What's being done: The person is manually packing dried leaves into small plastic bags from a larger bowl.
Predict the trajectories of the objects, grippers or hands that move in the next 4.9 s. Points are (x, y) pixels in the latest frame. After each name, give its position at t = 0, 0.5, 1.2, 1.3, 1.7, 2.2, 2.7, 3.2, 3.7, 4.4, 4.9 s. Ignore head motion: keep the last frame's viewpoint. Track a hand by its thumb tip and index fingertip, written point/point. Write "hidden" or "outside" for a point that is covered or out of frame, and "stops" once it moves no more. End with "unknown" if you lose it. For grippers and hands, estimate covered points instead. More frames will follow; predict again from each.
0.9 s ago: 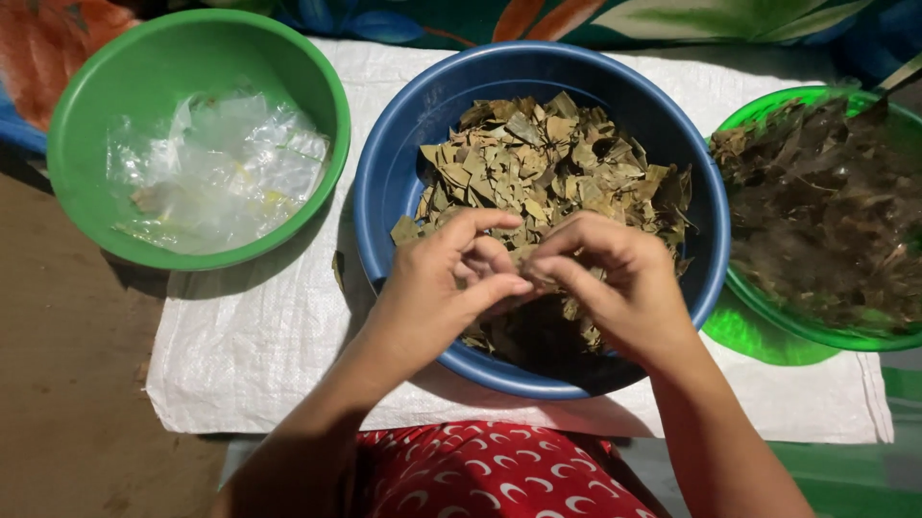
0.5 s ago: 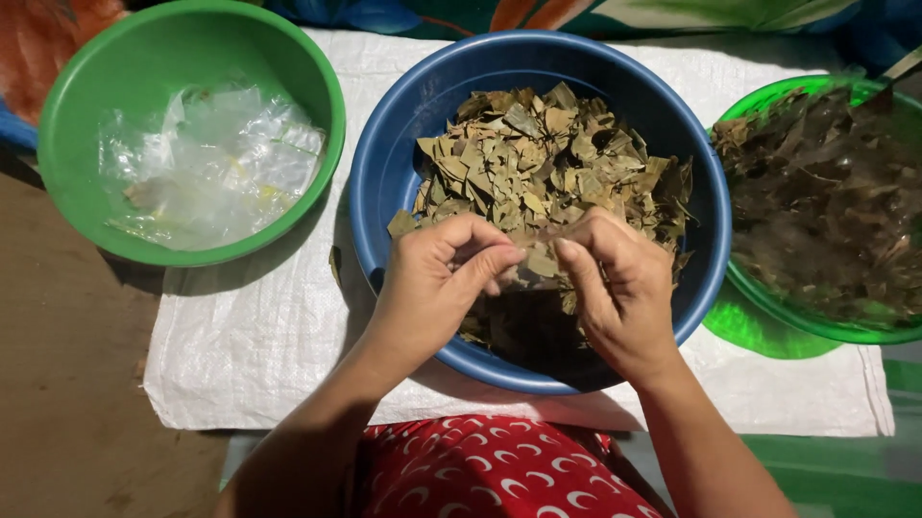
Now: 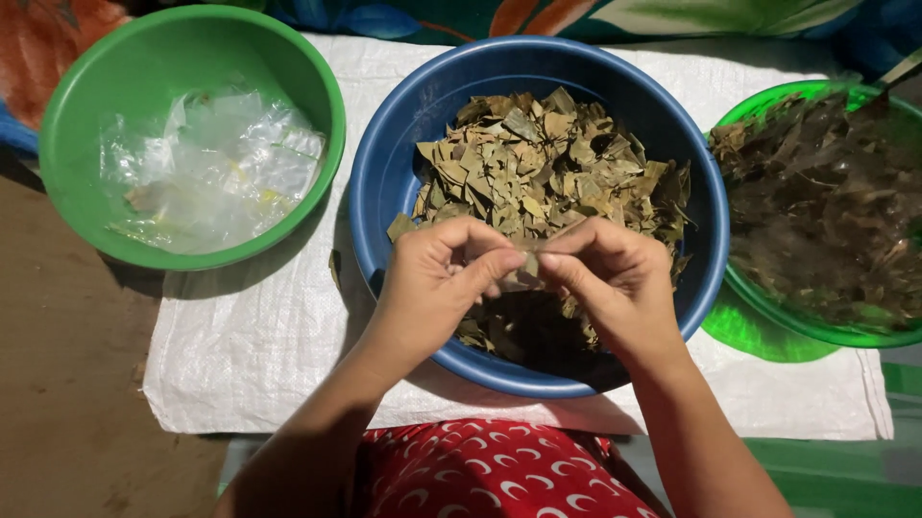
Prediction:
small clear plastic bag: (527, 272) (543, 255) (530, 259) (546, 267) (530, 262) (537, 249) (535, 248) (533, 248) (536, 259) (535, 254) (517, 254)
bunch of dried leaf pieces: hidden hidden hidden hidden hidden (571, 228) (575, 224) (555, 229) (549, 240) (550, 239) (597, 195)
left hand: (521, 253)/(515, 260) (525, 256)/(529, 234) (558, 280)/(545, 199) (551, 275)/(550, 261) (503, 264)/(507, 254) (504, 260)/(508, 243) (505, 257)/(517, 255) (506, 255)/(521, 255) (510, 271)/(523, 262) (507, 261)/(516, 253) (492, 243)/(501, 253)
right hand: (545, 260)/(545, 259) (556, 245)/(566, 258) (567, 257)/(577, 268) (562, 263)/(571, 273) (560, 279)/(558, 248) (599, 222)/(589, 195) (585, 227)/(597, 208) (570, 241)/(579, 221) (571, 248)/(566, 236) (571, 238)/(575, 230) (614, 196)/(635, 178)

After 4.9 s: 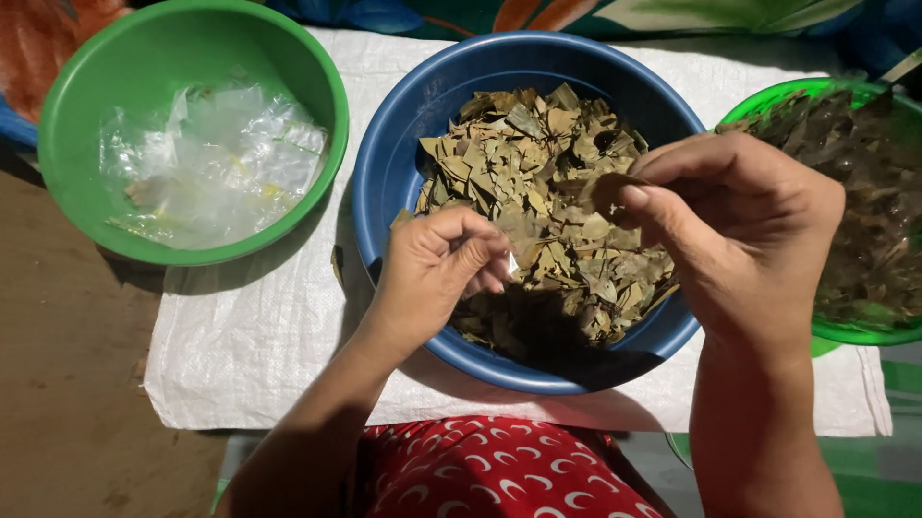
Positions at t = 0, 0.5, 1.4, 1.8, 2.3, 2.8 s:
small clear plastic bag: (524, 252) (539, 271) (527, 269) stops
bunch of dried leaf pieces: (608, 193) (589, 223) hidden hidden hidden hidden
left hand: (500, 240)/(509, 251) (519, 277)/(523, 274) (512, 275)/(527, 265) (509, 266)/(524, 247) (534, 274)/(534, 244) (551, 256)/(537, 243)
right hand: (625, 194)/(646, 176) (617, 235)/(608, 222) (550, 263)/(568, 254) (534, 272)/(535, 266) (539, 269)/(555, 262) (543, 295)/(539, 283)

